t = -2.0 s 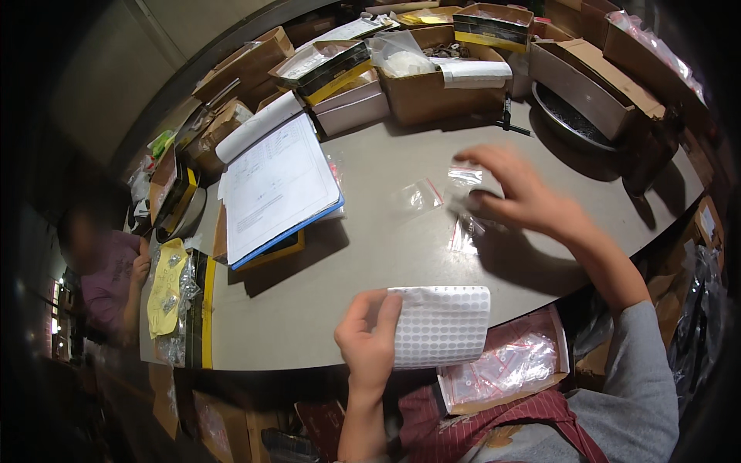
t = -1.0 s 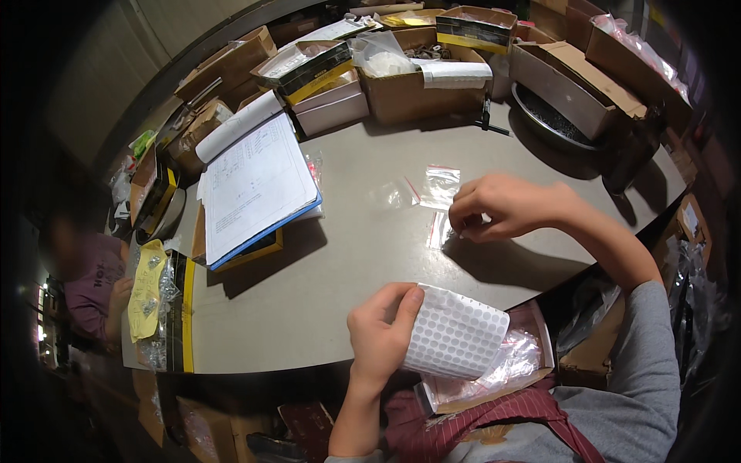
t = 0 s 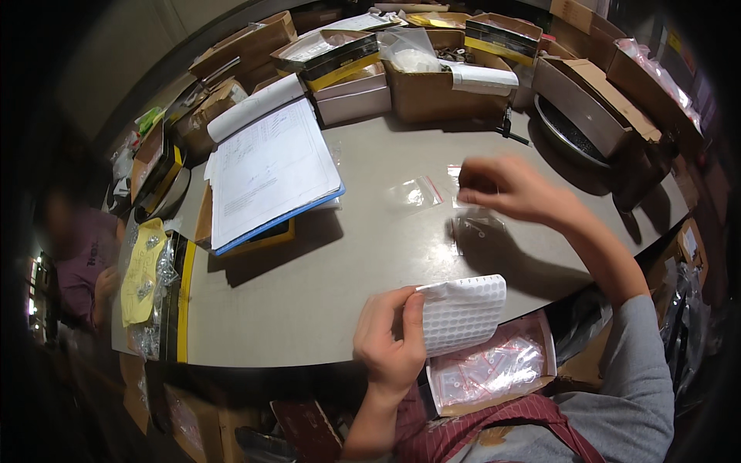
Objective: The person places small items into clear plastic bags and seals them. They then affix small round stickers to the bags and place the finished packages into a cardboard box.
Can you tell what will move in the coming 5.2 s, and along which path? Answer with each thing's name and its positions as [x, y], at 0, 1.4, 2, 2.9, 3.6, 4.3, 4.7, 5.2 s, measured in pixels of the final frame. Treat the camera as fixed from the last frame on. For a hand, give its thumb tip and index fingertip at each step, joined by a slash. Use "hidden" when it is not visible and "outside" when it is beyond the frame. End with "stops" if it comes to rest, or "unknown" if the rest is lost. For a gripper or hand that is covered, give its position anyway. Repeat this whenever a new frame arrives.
white sheet of round stickers: [456, 315] [454, 314] [363, 424] [369, 428] [409, 460] [470, 415] [414, 268] [431, 255]
small clear zip bag: [416, 193] [440, 181] hidden hidden hidden hidden hidden hidden
small pile of clear zip bags: [475, 235] [475, 235] [498, 299] hidden hidden hidden hidden hidden
left hand: [414, 297]/[410, 294] [407, 298]/[404, 293] [271, 374]/[293, 369] [272, 357]/[289, 359] [433, 417]/[439, 420] [421, 356]/[418, 365] [328, 204]/[339, 205] [387, 179]/[377, 161]
right hand: [465, 201]/[469, 190] [448, 182]/[448, 160] [500, 337]/[480, 332] [658, 386]/[644, 393] [656, 399]/[641, 407] [670, 385]/[657, 394] [671, 368]/[657, 376] [681, 355]/[666, 363]

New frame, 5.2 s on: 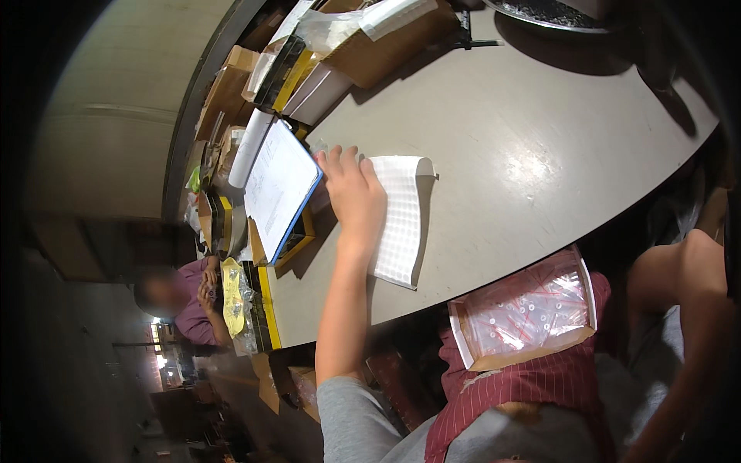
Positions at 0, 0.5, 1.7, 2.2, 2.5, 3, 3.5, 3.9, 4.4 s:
white sheet of round stickers: [396, 220] [396, 220] [396, 220] [396, 220] [396, 220] [396, 220] [420, 216] [436, 195] [432, 192]
red-printed packet of zip bags: hidden hidden [344, 175] [341, 170] [341, 166] [331, 154] [353, 153] [352, 155] [346, 161]
left hand: [366, 161]/[353, 148] [359, 170]/[335, 169] [392, 169]/[364, 159] [406, 177]/[376, 162] [410, 175]/[377, 161] [378, 157]/[337, 150] [395, 167]/[357, 151] [391, 164]/[359, 151] [367, 180]/[344, 163]

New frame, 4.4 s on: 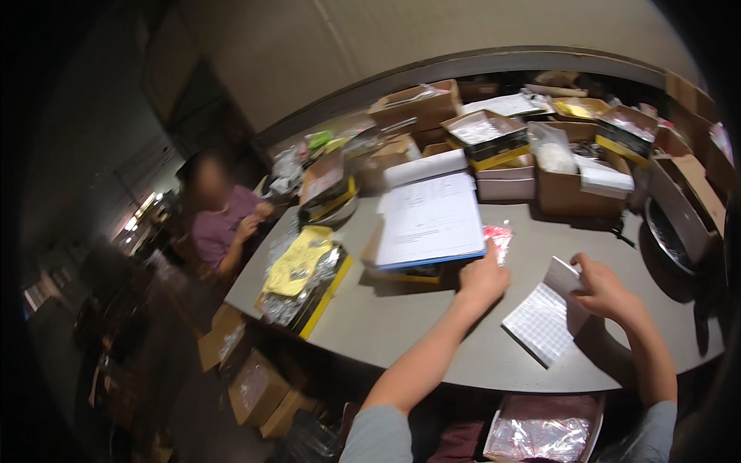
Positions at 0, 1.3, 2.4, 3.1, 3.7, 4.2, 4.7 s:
white sheet of round stickers: [548, 314] [471, 293] stops
red-printed packet of zip bags: [497, 244] [560, 291] [577, 301] [572, 287] [533, 285] [544, 286] [545, 295]
left hand: [501, 270]/[489, 244] [551, 292]/[557, 278] [570, 284]/[574, 303] [560, 299]/[558, 316] [509, 247]/[551, 264] [525, 259]/[560, 287] [539, 261]/[564, 300]
right hand: [577, 297]/[577, 263] [586, 252]/[580, 263] [574, 291]/[582, 300] [586, 278]/[588, 273] [562, 311]/[557, 289] [551, 305]/[552, 289] [549, 313]/[551, 297]

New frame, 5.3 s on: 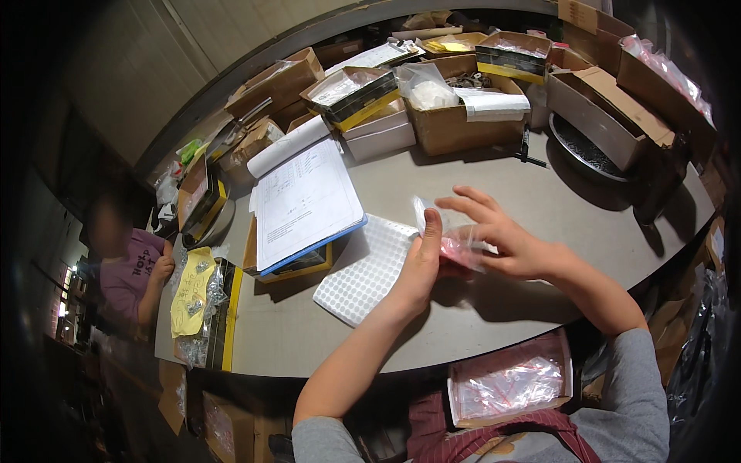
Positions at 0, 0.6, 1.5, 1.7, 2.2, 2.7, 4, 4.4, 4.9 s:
red-printed packet of zip bags: [449, 241] [428, 213] [391, 170] stops
stack of clear zip bags: hidden [466, 211] [471, 174] [469, 183] [456, 216] [464, 199] [449, 226] [449, 246] [449, 268]
left hand: [425, 206]/[473, 243] [388, 190]/[443, 214] [401, 149]/[433, 170] [463, 187]/[465, 184] [459, 207]/[470, 191] [438, 184]/[455, 184] [400, 180]/[429, 213] [438, 192]/[458, 221] [461, 198]/[473, 222]
right hand: [471, 255]/[451, 242] [475, 212]/[475, 200] [495, 159]/[485, 161] [480, 176]/[474, 179] [475, 217]/[472, 210] [477, 206]/[473, 199] [441, 246]/[436, 209] [429, 264]/[413, 231] [430, 272]/[409, 218]

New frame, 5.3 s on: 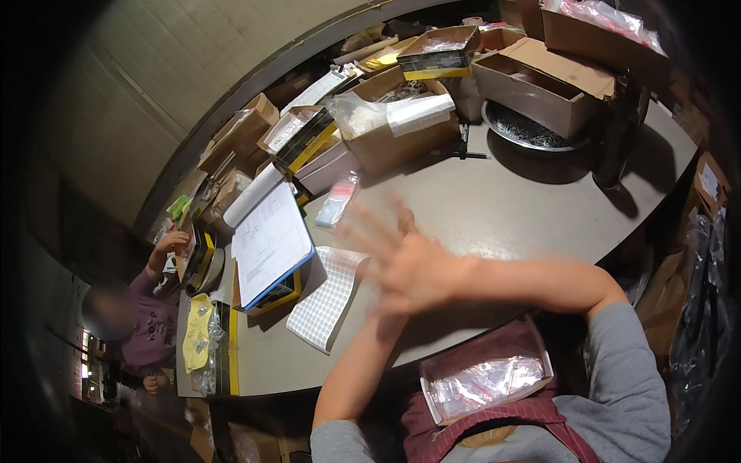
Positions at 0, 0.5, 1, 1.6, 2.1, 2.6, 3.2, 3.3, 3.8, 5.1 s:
white sheet of round stickers: [325, 297] [325, 297] [325, 297] [332, 314] [336, 338] [371, 357] [387, 360] [378, 364] [389, 352] [398, 342]
stack of clear zip bags: [392, 272] [381, 267] [390, 268] [404, 253] [409, 258] [403, 258] stops
left hand: [415, 212]/[428, 229] [351, 205]/[372, 234] [352, 225]/[357, 248] [353, 335]/[328, 314] [343, 323]/[306, 282] [372, 358]/[350, 319] [374, 339]/[368, 319] [364, 333]/[358, 327] [384, 328]/[380, 324] [389, 310]/[386, 307]
right hand: [375, 319]/[336, 278] [400, 184]/[369, 196] [391, 259]/[384, 253] [444, 255]/[409, 246] [440, 283]/[406, 258] [410, 339]/[389, 317] [424, 327]/[405, 317] [418, 324]/[398, 310] [418, 317]/[408, 302] [481, 215]/[492, 200]

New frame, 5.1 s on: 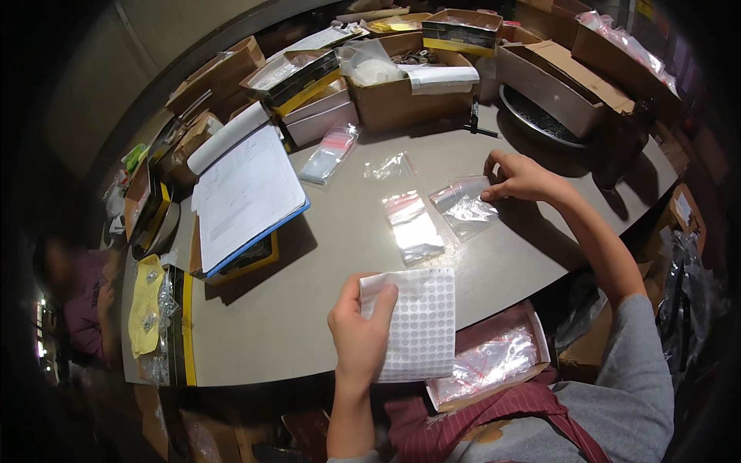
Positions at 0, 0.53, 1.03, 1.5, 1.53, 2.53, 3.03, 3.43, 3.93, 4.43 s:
white sheet of round stickers: [408, 324] [409, 325] [406, 323] [407, 324] [408, 324] [406, 323] [400, 320] [401, 326] [439, 332] [423, 325]
small clear zip bag: [477, 197] [483, 187] [480, 183] [482, 181] [481, 180] [479, 180] [482, 210] [483, 261] hidden hidden
left hand: [391, 287]/[385, 283] [386, 292]/[384, 285] [381, 289]/[379, 284] [384, 292]/[382, 286] [384, 292]/[383, 286] [381, 292]/[380, 282] [367, 291]/[366, 283] [369, 317]/[364, 312] [411, 322]/[404, 313] [396, 307]/[393, 300]
right hand: [484, 194]/[494, 182] [517, 226]/[518, 237] [490, 189]/[483, 179] [478, 172]/[493, 160] [478, 172]/[493, 158] [484, 184]/[478, 182] [481, 204]/[483, 193] [507, 263]/[501, 254] [486, 303]/[481, 282] [481, 271]/[477, 260]

